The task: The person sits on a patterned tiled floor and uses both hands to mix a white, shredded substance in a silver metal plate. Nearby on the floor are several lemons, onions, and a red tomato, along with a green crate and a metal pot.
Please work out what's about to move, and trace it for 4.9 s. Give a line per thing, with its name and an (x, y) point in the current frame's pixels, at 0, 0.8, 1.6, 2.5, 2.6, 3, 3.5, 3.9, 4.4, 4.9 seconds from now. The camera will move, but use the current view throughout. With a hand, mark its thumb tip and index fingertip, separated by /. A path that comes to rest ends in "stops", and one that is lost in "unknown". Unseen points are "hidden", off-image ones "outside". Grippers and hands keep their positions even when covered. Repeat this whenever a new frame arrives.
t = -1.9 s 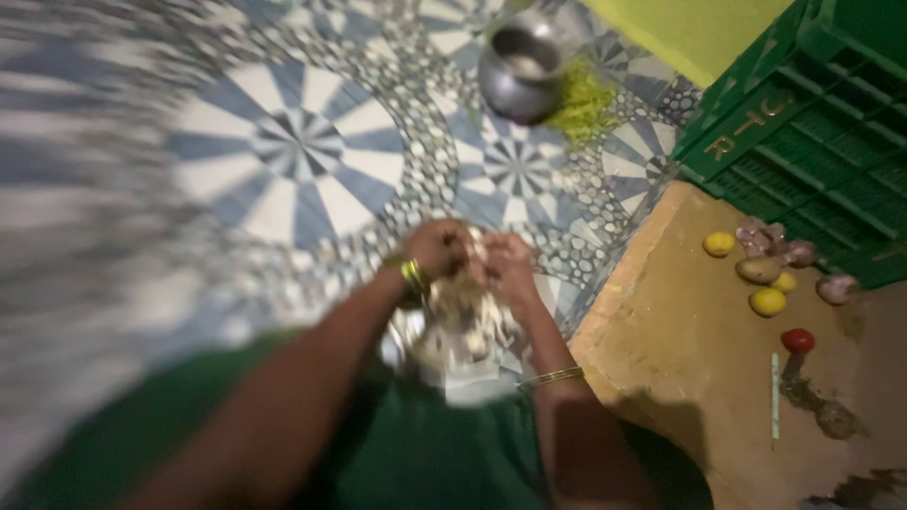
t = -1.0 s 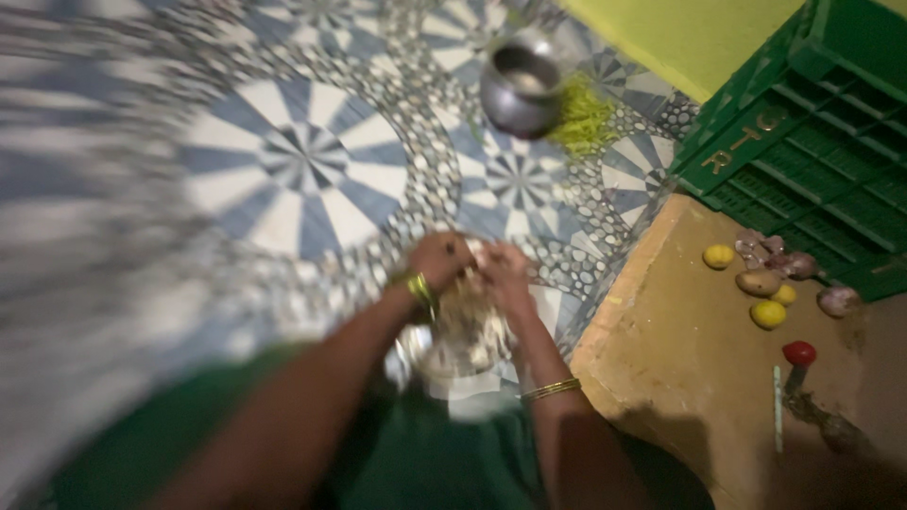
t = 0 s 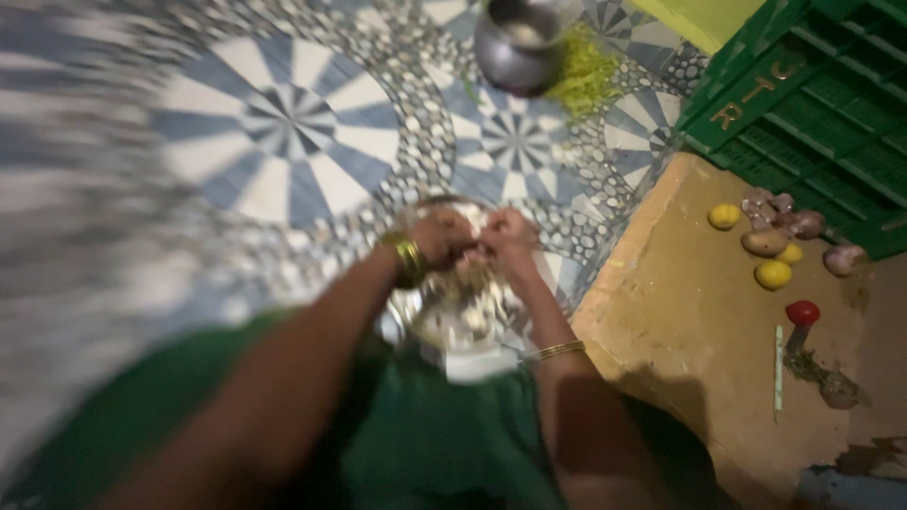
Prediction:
white garlic pieces: (478, 227) (427, 260) (462, 231) (465, 236) (464, 233) (469, 228) (438, 245) (429, 253) (427, 257) (471, 233)
left hand: (469, 241)/(472, 233) (403, 279)/(416, 271) (456, 241)/(455, 232) (457, 247)/(461, 242) (458, 245)/(462, 240) (462, 234)/(463, 230) (432, 255)/(429, 251) (430, 258)/(420, 255) (429, 260)/(426, 256) (464, 229)/(470, 210)
right hand: (483, 234)/(491, 224) (498, 256)/(491, 251) (472, 240)/(470, 237) (471, 245)/(466, 235) (472, 247)/(472, 235) (477, 239)/(477, 230) (472, 296)/(467, 298) (447, 302)/(451, 312) (447, 305)/(450, 309) (474, 236)/(474, 225)

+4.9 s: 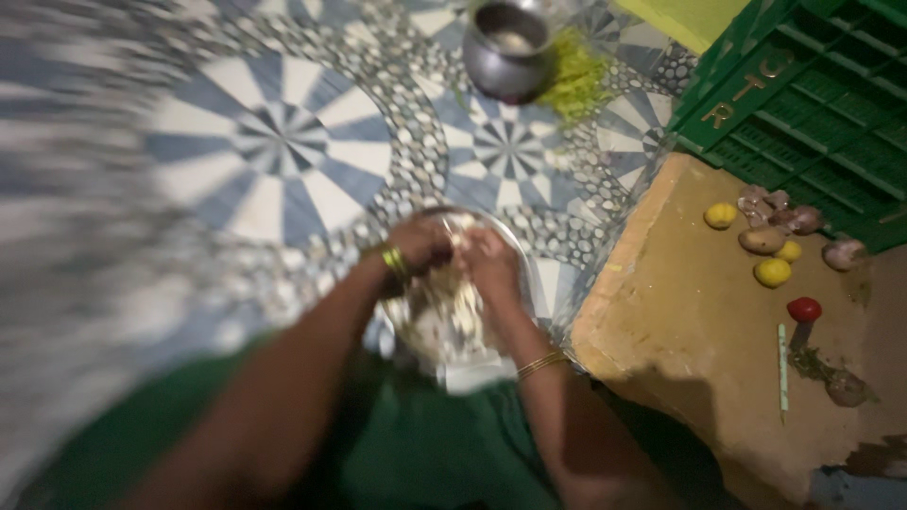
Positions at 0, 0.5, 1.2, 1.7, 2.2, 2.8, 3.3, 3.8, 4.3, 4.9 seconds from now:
left hand: (452, 239)/(458, 220) (457, 235)/(461, 215) (437, 242)/(449, 218) (443, 237)/(444, 242) (456, 224)/(467, 223) (457, 225)/(453, 222) (459, 227)/(462, 229) (449, 233)/(450, 226) (438, 244)/(446, 215) (451, 223)/(458, 227)
right hand: (462, 245)/(461, 235) (464, 246)/(466, 242) (466, 243)/(467, 243) (467, 248)/(466, 236) (456, 242)/(453, 222) (463, 222)/(462, 219) (473, 216)/(468, 220) (464, 228)/(465, 223) (457, 239)/(459, 233) (462, 230)/(462, 234)

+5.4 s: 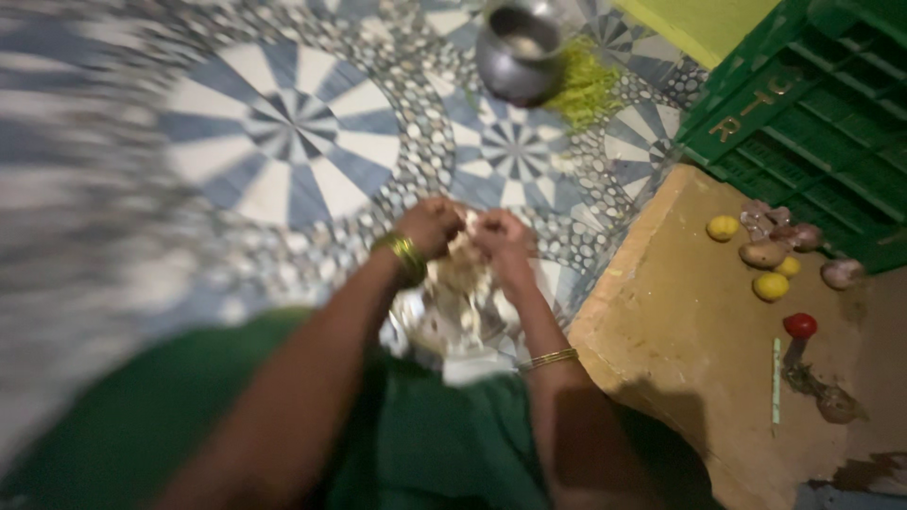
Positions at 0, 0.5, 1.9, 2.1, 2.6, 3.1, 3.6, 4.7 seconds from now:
white garlic pieces: (471, 221) (472, 219) (477, 221) (474, 219) (474, 219) (472, 229) (470, 219) (440, 248)
left hand: (461, 215)/(464, 216) (473, 213)/(478, 212) (473, 218)/(469, 209) (466, 217)/(462, 209) (467, 231)/(463, 226) (463, 232)/(459, 233) (466, 224)/(461, 224) (436, 217)/(458, 231)
right hand: (473, 233)/(477, 223) (482, 223)/(489, 216) (482, 238)/(488, 224) (480, 235)/(486, 237) (483, 228)/(485, 216) (479, 230)/(474, 221) (477, 226)/(472, 224) (486, 237)/(482, 241)

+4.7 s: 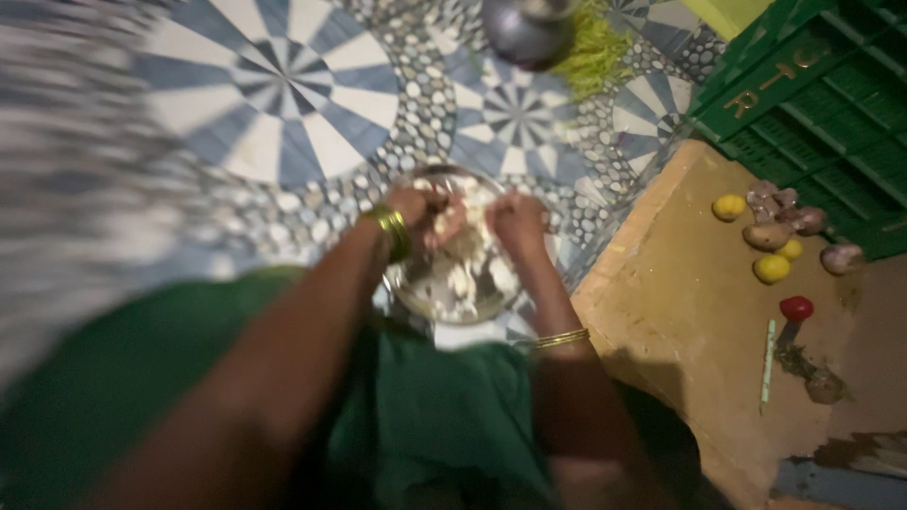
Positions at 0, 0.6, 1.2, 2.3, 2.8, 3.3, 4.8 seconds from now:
white garlic pieces: (442, 220) (462, 247) (461, 260) (473, 246) (485, 209) (444, 194) (478, 222)
left hand: (438, 187)/(461, 203) (397, 170)/(407, 162) (408, 165)/(420, 167) (439, 232)/(446, 233) (484, 218)/(479, 203) (446, 171)/(448, 174) (470, 215)/(469, 224)
right hand: (489, 211)/(484, 214) (466, 260)/(467, 256) (465, 275)/(465, 262) (475, 249)/(470, 234) (495, 219)/(497, 211) (643, 271)/(646, 275) (488, 217)/(485, 213)

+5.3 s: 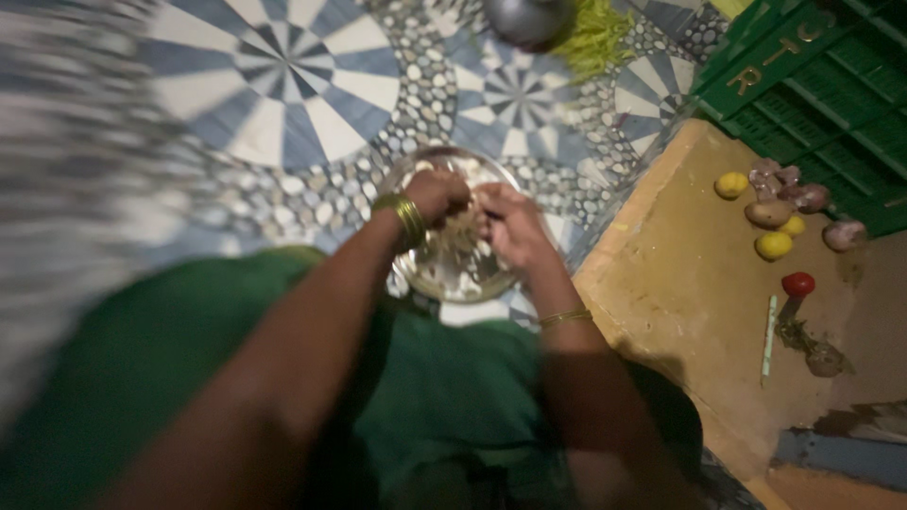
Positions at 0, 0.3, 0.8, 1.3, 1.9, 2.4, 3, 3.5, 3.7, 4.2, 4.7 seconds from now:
white garlic pieces: (472, 200) (476, 200) (478, 200) (480, 207) (483, 208) (476, 206) (492, 206) (474, 198) (476, 200) (473, 196) (476, 189)
left hand: (465, 194)/(463, 203) (473, 196)/(468, 195) (477, 209)/(472, 197) (474, 206)/(466, 201) (469, 211)/(472, 211) (470, 208)/(465, 209) (442, 199)/(447, 195) (475, 201)/(466, 192) (468, 201)/(467, 192) (477, 190)/(478, 189) (467, 202)/(463, 200)
right hand: (483, 196)/(478, 191) (486, 194)/(482, 195) (488, 196)/(488, 202) (489, 202)/(491, 209) (489, 212)/(496, 203) (476, 217)/(480, 209) (492, 189)/(490, 189) (479, 200)/(479, 197) (481, 201)/(482, 201) (481, 201)/(487, 207) (484, 190)/(482, 184)

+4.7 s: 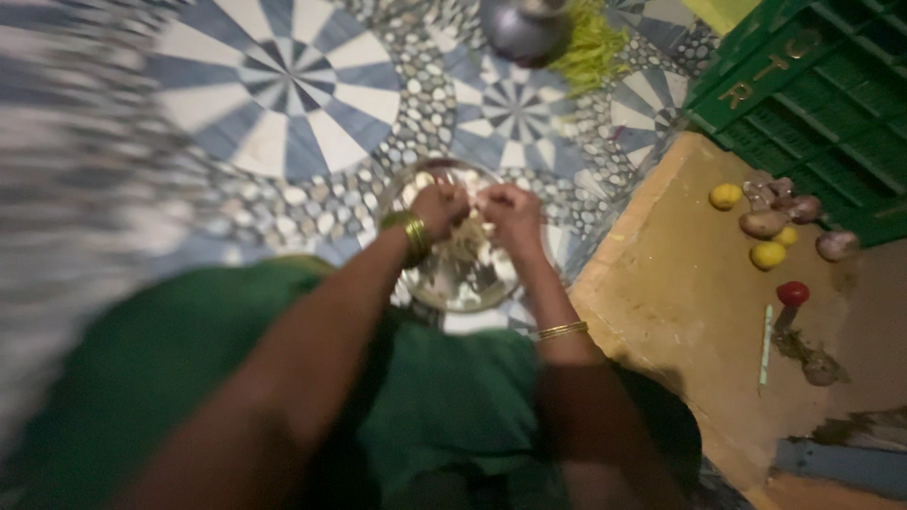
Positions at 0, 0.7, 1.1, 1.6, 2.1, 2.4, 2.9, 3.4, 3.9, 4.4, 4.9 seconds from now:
white garlic pieces: (476, 200) (471, 208) (472, 210) (454, 217) (473, 238) (462, 225) (458, 220) (460, 216) (454, 216) (457, 217) (447, 252)
left hand: (467, 212)/(463, 210) (468, 205)/(464, 205) (467, 203)/(463, 208) (440, 233)/(448, 227) (417, 179)/(423, 192) (429, 201)/(429, 199) (434, 224)/(442, 222) (451, 213)/(451, 219) (454, 208)/(448, 231) (452, 229)/(449, 237) (412, 206)/(407, 215)
right hand: (484, 201)/(482, 195) (479, 202)/(477, 200) (481, 201)/(475, 205) (465, 226)/(468, 220) (474, 252)/(477, 248) (473, 240)/(468, 223) (469, 224)/(469, 221) (467, 216)/(467, 213) (452, 225)/(442, 210) (463, 224)/(453, 210) (450, 255)/(449, 261)

